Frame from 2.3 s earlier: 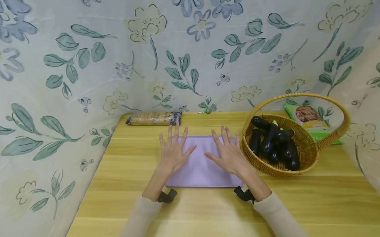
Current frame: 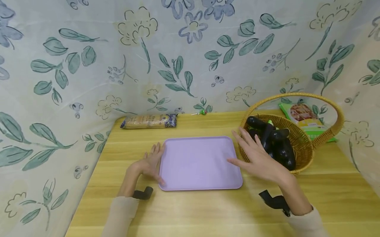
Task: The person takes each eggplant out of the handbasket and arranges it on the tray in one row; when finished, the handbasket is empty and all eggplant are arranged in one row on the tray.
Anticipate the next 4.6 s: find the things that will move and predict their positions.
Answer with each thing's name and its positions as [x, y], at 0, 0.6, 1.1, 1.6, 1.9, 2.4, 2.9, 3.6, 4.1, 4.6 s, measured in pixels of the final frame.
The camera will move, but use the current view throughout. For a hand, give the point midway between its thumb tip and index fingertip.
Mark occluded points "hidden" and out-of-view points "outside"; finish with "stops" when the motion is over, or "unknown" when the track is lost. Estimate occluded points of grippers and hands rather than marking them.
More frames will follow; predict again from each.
dark purple eggplant: [280, 134] [280, 134] [280, 134] [280, 134] [280, 134] [280, 136] [274, 136] [259, 145] [202, 161] [175, 159]
right hand: [234, 145] [271, 134] [285, 133] [288, 134] [286, 135] [283, 137] [279, 136] [261, 147] [205, 164] [178, 161]

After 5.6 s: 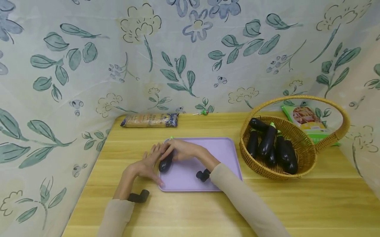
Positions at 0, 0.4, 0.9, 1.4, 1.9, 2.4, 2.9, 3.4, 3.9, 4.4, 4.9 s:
right hand: [169, 161] [170, 161] [169, 161] [168, 162] [168, 164] [173, 153] [222, 138] [272, 128] [278, 130] [274, 134] [272, 133]

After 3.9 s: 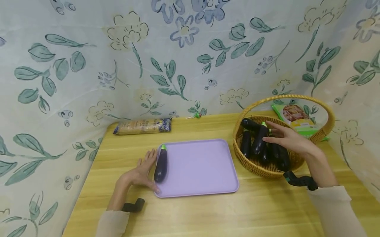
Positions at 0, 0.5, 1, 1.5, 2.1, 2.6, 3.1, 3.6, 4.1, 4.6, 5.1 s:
dark purple eggplant: [259, 140] [260, 140] [257, 140] [259, 140] [261, 140] [259, 148] [206, 168] [181, 162] [175, 161] [176, 162] [172, 163]
right hand: [268, 128] [265, 133] [263, 132] [263, 134] [264, 132] [264, 140] [206, 161] [180, 157] [173, 156] [174, 158] [171, 159]

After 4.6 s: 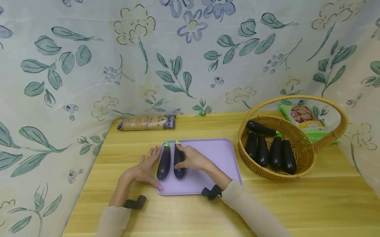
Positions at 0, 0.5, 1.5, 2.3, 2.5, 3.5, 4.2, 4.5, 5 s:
right hand: [178, 156] [174, 157] [176, 157] [186, 156] [199, 158] [270, 126] [262, 127] [259, 129] [264, 133]

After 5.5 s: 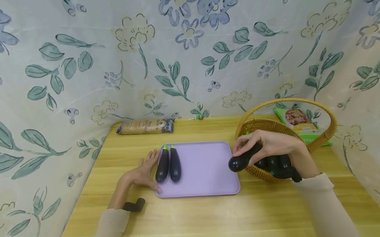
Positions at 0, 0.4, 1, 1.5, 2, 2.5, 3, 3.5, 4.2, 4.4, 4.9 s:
dark purple eggplant: [245, 158] [208, 159] [192, 162] [189, 161] [189, 158] [189, 158] [189, 157] [188, 159] [184, 162] stops
right hand: [246, 160] [209, 161] [195, 165] [191, 163] [191, 146] [192, 150] [191, 152] [188, 155] [184, 158] [184, 158] [192, 155]

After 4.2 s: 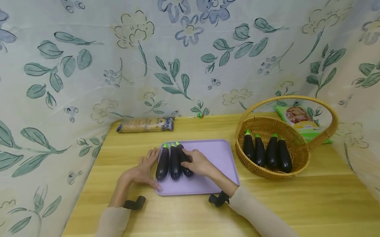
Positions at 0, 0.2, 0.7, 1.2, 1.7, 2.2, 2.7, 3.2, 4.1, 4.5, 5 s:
dark purple eggplant: [248, 147] [248, 147] [248, 147] [248, 147] [248, 147] [248, 147] [244, 142] [239, 145] [243, 143] [245, 142] [252, 143]
right hand: [184, 157] [184, 157] [192, 154] [241, 143] [258, 134] [252, 136] [250, 139] [248, 137] [246, 139] [250, 137] [261, 136]

